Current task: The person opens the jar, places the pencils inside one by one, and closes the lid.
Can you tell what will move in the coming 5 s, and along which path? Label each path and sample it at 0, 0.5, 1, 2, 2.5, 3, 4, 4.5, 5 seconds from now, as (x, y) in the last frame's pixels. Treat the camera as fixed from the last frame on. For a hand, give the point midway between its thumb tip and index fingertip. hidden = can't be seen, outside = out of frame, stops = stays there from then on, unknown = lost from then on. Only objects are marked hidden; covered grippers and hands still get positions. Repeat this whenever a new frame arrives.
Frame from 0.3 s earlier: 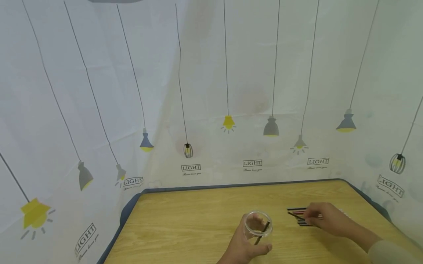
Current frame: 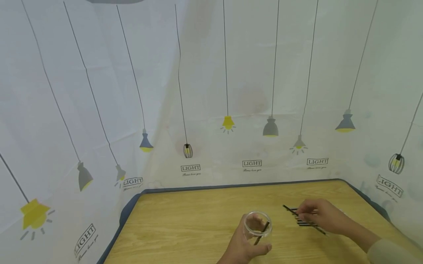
dark pencil: (305, 220) (291, 211) (283, 202) (270, 190) (265, 190) (263, 191) (254, 238) stops
right hand: (294, 212) (283, 203) (277, 192) (267, 181) (263, 182) (261, 183) (266, 179) (270, 180) (273, 184)

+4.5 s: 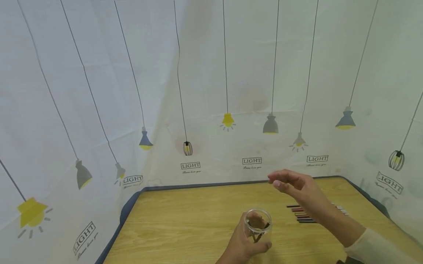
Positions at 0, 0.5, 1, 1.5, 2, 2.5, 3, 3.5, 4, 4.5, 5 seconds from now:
right hand: (270, 178) (273, 182) (281, 192) (297, 202) (310, 207) (312, 212) (314, 216) (317, 215) (322, 217) (321, 218) (314, 213)

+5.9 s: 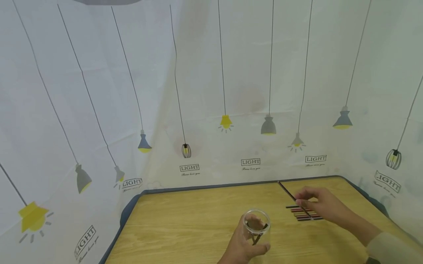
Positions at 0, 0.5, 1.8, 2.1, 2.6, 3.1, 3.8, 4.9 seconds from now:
dark pencil: (296, 201) (284, 196) (265, 189) (264, 189) (262, 192) (262, 195) (262, 197) (253, 231)
right hand: (291, 197) (280, 191) (264, 189) (262, 190) stops

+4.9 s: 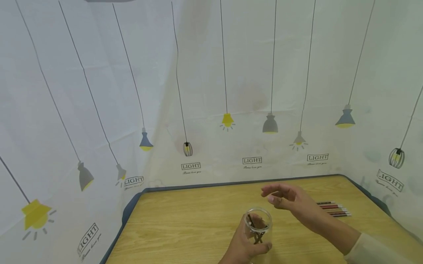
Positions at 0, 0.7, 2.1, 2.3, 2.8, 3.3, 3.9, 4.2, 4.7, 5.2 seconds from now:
right hand: (264, 191) (267, 191) (278, 206) (282, 208) (296, 211) (311, 210) (318, 213) stops

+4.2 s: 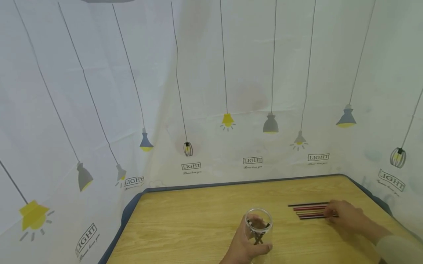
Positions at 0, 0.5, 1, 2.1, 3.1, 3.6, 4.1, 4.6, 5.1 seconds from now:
dark pencil: (322, 217) (322, 217) (322, 217) (324, 221) (321, 220) (317, 216) (308, 207) (298, 201) (288, 195)
right hand: (320, 214) (320, 214) (321, 215) (321, 216) (318, 215) (312, 210) (303, 203) (293, 197) (285, 189)

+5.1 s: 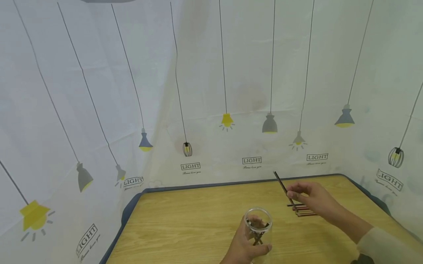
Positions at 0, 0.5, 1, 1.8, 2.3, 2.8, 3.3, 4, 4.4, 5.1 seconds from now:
dark pencil: (287, 195) (278, 190) (271, 185) (264, 183) (262, 186) (261, 189) (260, 191) (257, 229) hidden hidden
right hand: (283, 189) (274, 186) (269, 183) (262, 182) (259, 185) (259, 187) (259, 189) (259, 186) (260, 185) (265, 187)

